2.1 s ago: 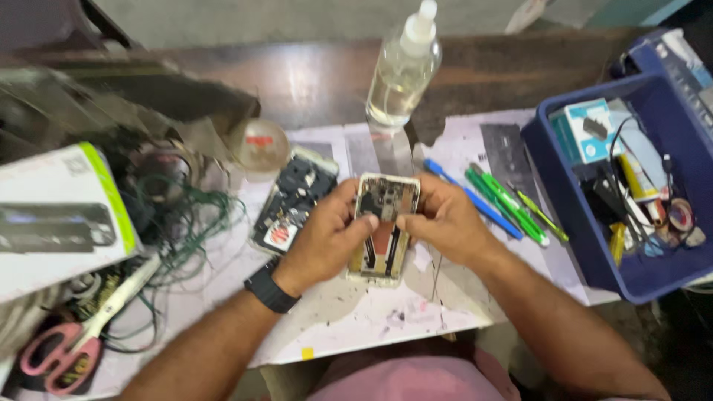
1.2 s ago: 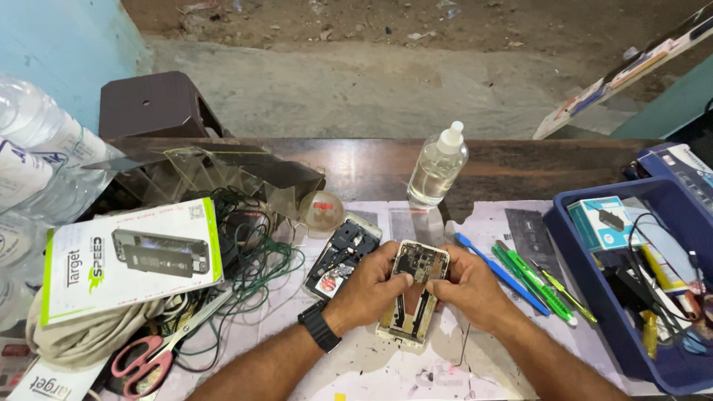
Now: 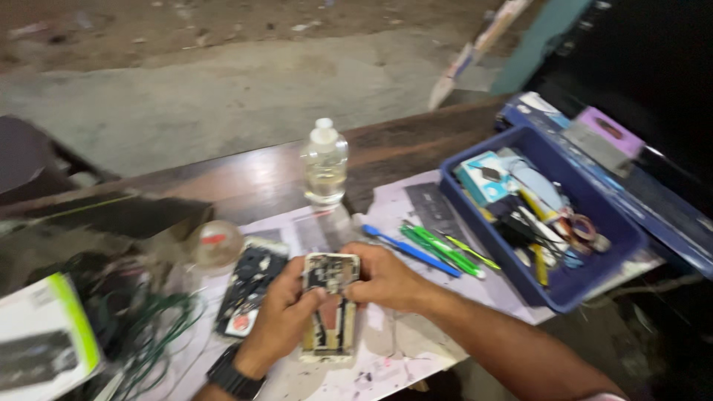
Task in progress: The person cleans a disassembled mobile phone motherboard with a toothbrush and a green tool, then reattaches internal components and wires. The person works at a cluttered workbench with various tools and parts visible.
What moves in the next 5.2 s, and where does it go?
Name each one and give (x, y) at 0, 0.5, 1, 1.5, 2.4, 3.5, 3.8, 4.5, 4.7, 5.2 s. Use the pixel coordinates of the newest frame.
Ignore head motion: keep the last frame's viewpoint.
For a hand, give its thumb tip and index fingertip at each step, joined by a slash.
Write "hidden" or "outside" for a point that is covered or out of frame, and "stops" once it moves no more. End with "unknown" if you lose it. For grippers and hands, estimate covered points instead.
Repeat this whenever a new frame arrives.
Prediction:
left hand: (321, 291)/(326, 264) (323, 294)/(327, 268) (324, 294)/(328, 274) (320, 303)/(319, 272) (324, 304)/(319, 290) (317, 293)/(323, 293) (321, 294)/(327, 291) stops
right hand: (346, 293)/(335, 275) (348, 295)/(336, 278) (343, 296)/(333, 278) (341, 306)/(333, 287) (346, 306)/(336, 287) (348, 281)/(342, 285) (338, 274)/(337, 285) (347, 267)/(341, 278) (347, 264)/(343, 275) (348, 280)/(335, 270)

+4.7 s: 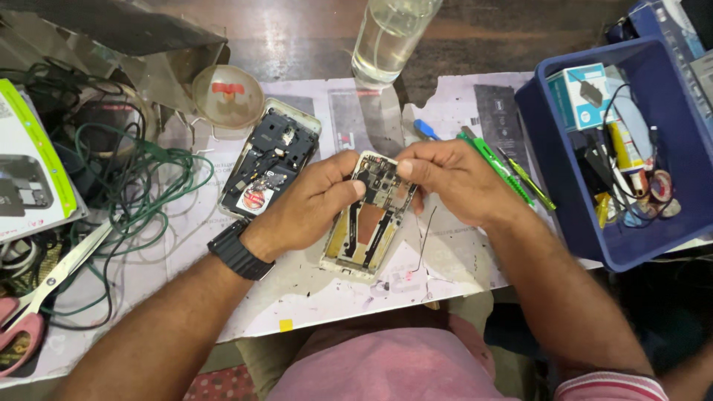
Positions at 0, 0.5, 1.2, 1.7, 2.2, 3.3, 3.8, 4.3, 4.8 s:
open white phone chassis with motherboard: (369, 215) (374, 213) (371, 208) (364, 203) stops
left hand: (361, 188)/(375, 185) (358, 193)/(371, 189) (370, 198)/(376, 178) (364, 192)/(368, 173) (370, 194)/(374, 173) (370, 196)/(371, 171) (365, 192)/(373, 165) (366, 188)/(373, 157) (368, 191)/(376, 159)
right hand: (403, 168)/(391, 181) (401, 188)/(385, 172) (392, 200)/(378, 159) (439, 188)/(436, 161) (445, 210)/(439, 203) (453, 204)/(432, 201) (436, 211)/(434, 194) (391, 214)/(387, 192) (391, 219)/(389, 198)

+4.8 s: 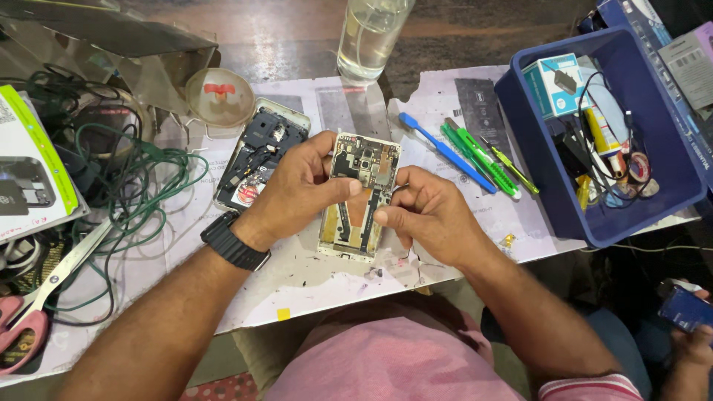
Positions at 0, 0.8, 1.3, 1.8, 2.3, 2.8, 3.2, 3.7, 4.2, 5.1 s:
open white phone chassis with motherboard: (358, 197) (352, 208) (351, 207) (351, 207) (353, 206) (349, 205) (353, 208) (351, 205) (347, 207) (347, 195)
thin black antenna wire: (414, 232) (414, 232) (414, 232) (410, 219) (414, 201) (405, 196) (405, 199) (404, 203) (404, 207) (390, 206)
left hand: (357, 186)/(363, 156) (365, 191)/(359, 165) (365, 191)/(358, 164) (364, 191)/(357, 166) (366, 191)/(356, 164) (360, 190)/(354, 164) (365, 191)/(357, 164) (365, 190)/(354, 163) (360, 191)/(351, 162) (359, 179)/(348, 148)
right hand: (380, 212)/(378, 193) (430, 196)/(429, 180) (423, 211)/(428, 208) (410, 204)/(417, 203) (420, 207)/(422, 205) (413, 197)/(418, 200) (410, 206)/(418, 204) (411, 209)/(417, 200) (418, 187)/(422, 187) (404, 201)/(395, 179)

